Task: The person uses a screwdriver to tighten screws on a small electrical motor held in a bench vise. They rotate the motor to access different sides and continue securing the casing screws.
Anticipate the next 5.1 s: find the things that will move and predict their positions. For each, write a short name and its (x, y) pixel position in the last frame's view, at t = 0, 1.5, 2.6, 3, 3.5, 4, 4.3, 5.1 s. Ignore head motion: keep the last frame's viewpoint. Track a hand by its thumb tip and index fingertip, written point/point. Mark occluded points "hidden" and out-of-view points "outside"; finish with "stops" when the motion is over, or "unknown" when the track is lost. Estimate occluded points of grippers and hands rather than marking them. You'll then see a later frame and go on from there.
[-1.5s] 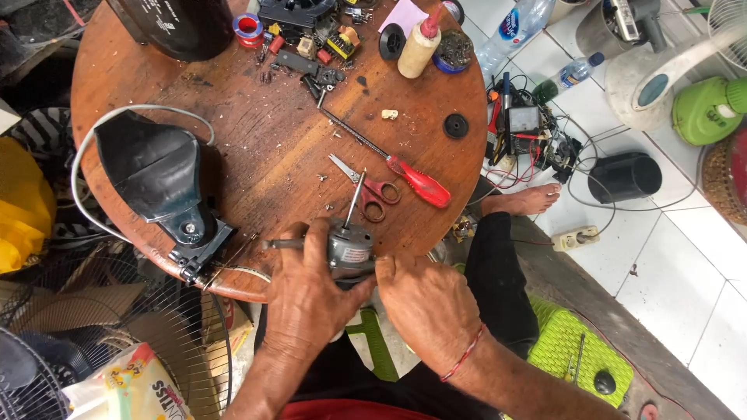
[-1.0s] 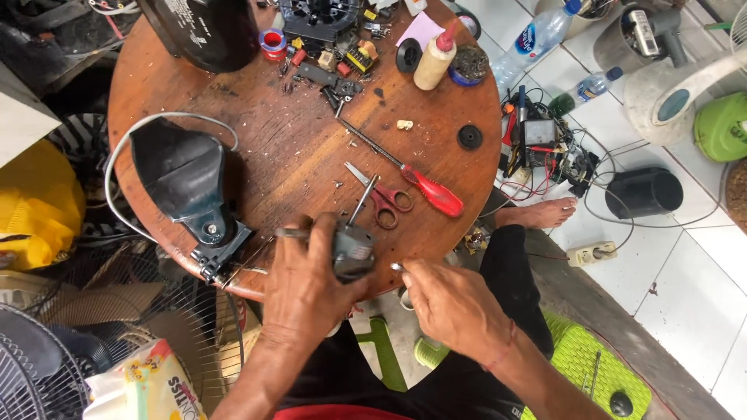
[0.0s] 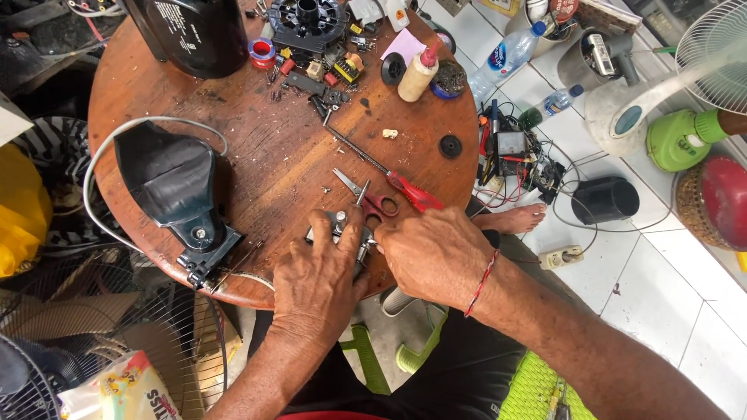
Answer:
grey electric fan motor: (353, 241) (349, 244) (345, 244) (335, 258) (350, 275) (329, 274) (332, 276) (347, 282)
small silver wrench: (373, 240) (364, 254) (355, 251) (419, 269) (403, 280) (395, 277) (368, 302) (364, 306)
left hand: (366, 281)/(353, 210) (366, 285)/(366, 228) (365, 285)/(358, 221) (346, 304)/(317, 221) (381, 303)/(325, 199) (350, 264)/(336, 232) (350, 266)/(340, 237) (367, 282)/(360, 253)
right hand: (385, 248)/(406, 262) (389, 271)/(389, 267) (381, 259)/(380, 256) (419, 262)/(401, 266) (423, 269)/(389, 267) (397, 287)/(378, 284) (372, 308)/(360, 321) (359, 318)/(361, 299)

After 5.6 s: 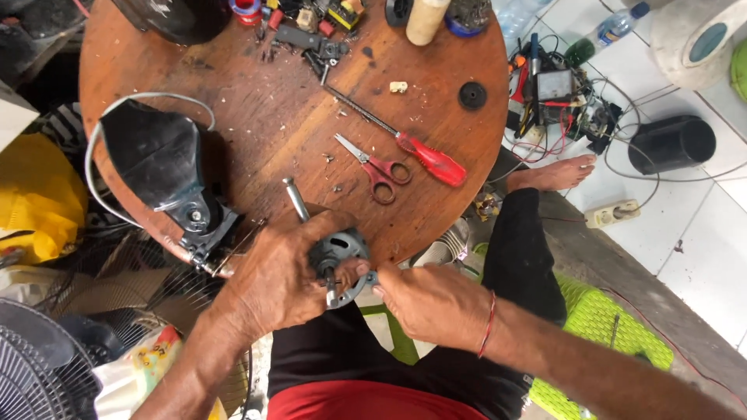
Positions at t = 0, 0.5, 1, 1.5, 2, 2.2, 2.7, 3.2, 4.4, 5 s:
grey electric fan motor: (340, 262) (323, 262) (324, 268) (331, 274) (335, 287) (333, 274) stops
small silver wrench: (375, 279) (372, 292) (366, 289) (366, 292) (369, 302) (367, 299) (368, 297) (368, 307) stops
left hand: (361, 265)/(355, 231) (345, 256)/(333, 221) (345, 264)/(333, 226) (355, 278)/(344, 228) (360, 298)/(363, 248) (362, 290)/(350, 235) (356, 283)/(340, 230) (362, 303)/(362, 238) (354, 294)/(342, 231) (357, 294)/(348, 233)
right hand: (379, 295)/(390, 282) (373, 302)/(369, 315) (367, 294)/(348, 315) (363, 297)/(356, 323) (369, 315)/(403, 317) (372, 296)/(382, 321) (371, 305)/(360, 323) (365, 322)/(366, 322) (367, 310)/(353, 332) (367, 313)/(354, 334)

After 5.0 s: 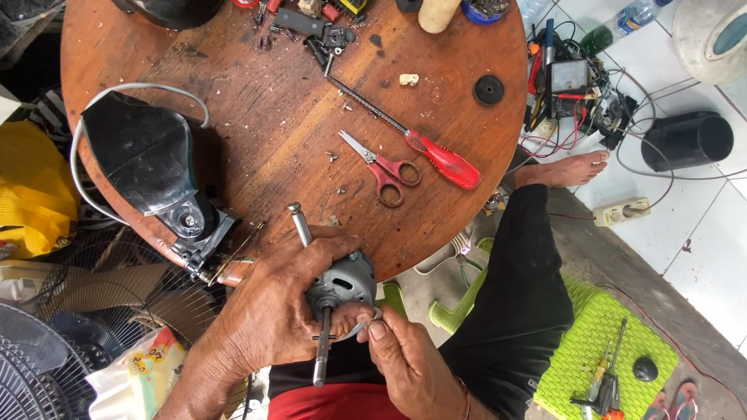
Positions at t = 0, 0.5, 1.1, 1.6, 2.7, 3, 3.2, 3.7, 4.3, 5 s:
grey electric fan motor: (342, 292) (356, 302) (344, 288) (346, 296) (340, 283) (361, 289) (366, 297) (372, 311) (341, 244) (330, 243)
small silver wrench: (376, 316) (383, 328) (380, 318) (372, 326) (404, 277) (408, 289) (398, 292) (406, 306) (435, 138) (427, 125)
left hand: (366, 312)/(356, 245) (375, 333)/(382, 279) (368, 307)/(358, 242) (370, 329)/(372, 259) (380, 320)/(326, 233) (382, 320)/(374, 236) (378, 327)/(373, 252) (378, 350)/(393, 270) (355, 254)/(339, 202) (320, 226)/(282, 181)
right hand: (375, 326)/(360, 345) (395, 336)/(403, 334) (381, 329)/(368, 352) (367, 332)/(357, 350) (404, 292)/(370, 270) (410, 298)/(413, 325) (404, 299)/(408, 329) (407, 316)/(424, 338) (448, 149)/(435, 136) (428, 174)/(435, 143)

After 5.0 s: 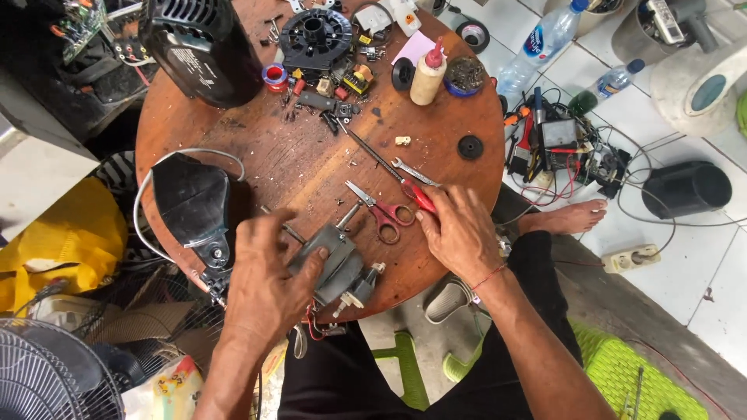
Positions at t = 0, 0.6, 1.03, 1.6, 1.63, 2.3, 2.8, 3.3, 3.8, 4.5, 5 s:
grey electric fan motor: (330, 266) (335, 260) (329, 257) (323, 253) (321, 255) (317, 262) (300, 271) (306, 265) (312, 263) (323, 272) (330, 268)
small silver wrench: (416, 174) (418, 175) (422, 171) (431, 166) (430, 166) (450, 174) (336, 196) (354, 125) (361, 230) (343, 234) (332, 243)
red-handled scissors: (379, 210) (379, 210) (379, 210) (379, 210) (379, 210) (379, 210) (366, 196) (375, 202) stops
left hand: (323, 251)/(295, 216) (319, 230)/(318, 211) (294, 232)/(297, 215) (352, 285)/(316, 213) (351, 285)/(319, 215) (335, 282)/(319, 230) (322, 287)/(286, 250) (330, 284)/(298, 240) (328, 281)/(311, 228) (347, 288)/(330, 237) (354, 278)/(334, 235)
right hand: (419, 214)/(423, 189) (439, 187)/(449, 186) (444, 187)/(451, 182) (443, 182)/(456, 198) (444, 183)/(456, 193) (458, 198)/(464, 195) (352, 216)/(354, 224) (363, 154)/(361, 152) (391, 235)/(381, 225) (367, 229)/(358, 226) (353, 249)/(335, 251)

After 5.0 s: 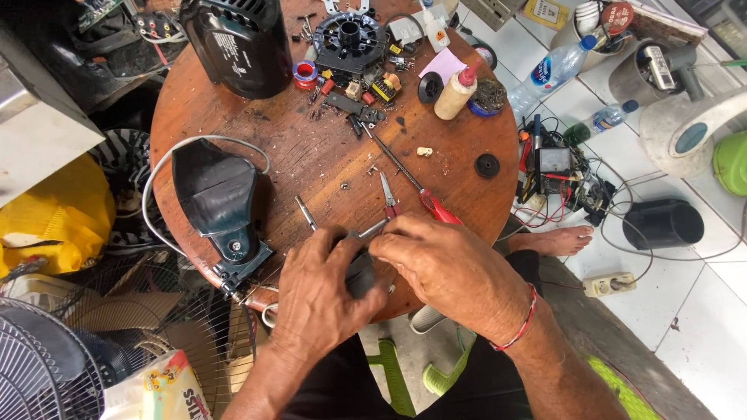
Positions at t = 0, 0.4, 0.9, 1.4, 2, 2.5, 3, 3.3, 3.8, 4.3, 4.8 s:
small silver wrench: (365, 249) (360, 258) (306, 235) (309, 239) (306, 239) (309, 240) (313, 242) (310, 242) stops
red-handled screwdriver: (425, 195) (425, 195) (438, 203) (428, 320) (417, 332) (407, 334) (414, 340) (406, 345) (405, 347) (405, 341) (410, 334)
left hand: (380, 285)/(361, 240) (361, 261)/(368, 241) (333, 237)/(331, 237) (332, 240)/(330, 239) (331, 241)/(329, 240) (332, 239)/(332, 241) (332, 241)/(335, 244) (329, 241)/(331, 246) (328, 245)/(330, 248) (327, 243)/(331, 242) (327, 243)/(329, 240)
right hand: (392, 257)/(373, 257) (447, 238)/(446, 199) (450, 239)/(462, 219) (454, 362)/(451, 328) (443, 373)/(440, 340) (446, 367)/(422, 345) (434, 389)/(446, 344) (433, 381)/(406, 346) (430, 389)/(416, 347) (433, 386)/(421, 358) (464, 380)/(445, 373)

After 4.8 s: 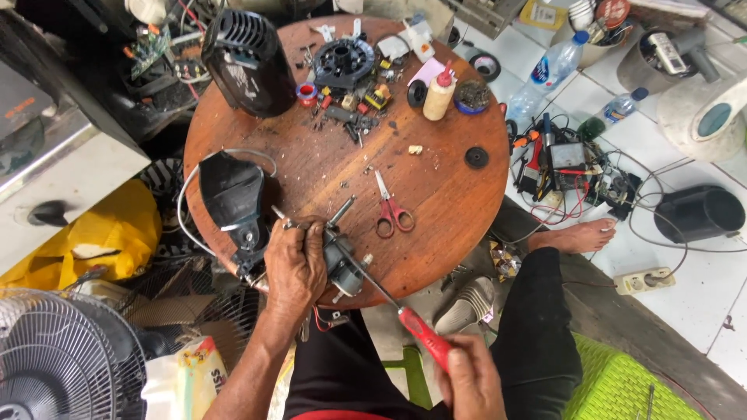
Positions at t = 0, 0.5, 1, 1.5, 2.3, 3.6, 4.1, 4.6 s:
red-handled screwdriver: (403, 310) (410, 305) (408, 308) (411, 308) (411, 306) (398, 272) stops
right hand: (453, 351)/(439, 348) (458, 360)/(457, 326) (447, 362)/(457, 331) (449, 362)/(452, 338) (452, 358)/(462, 329) (392, 276)/(396, 270) (379, 273)/(381, 262) (379, 277)/(383, 262)

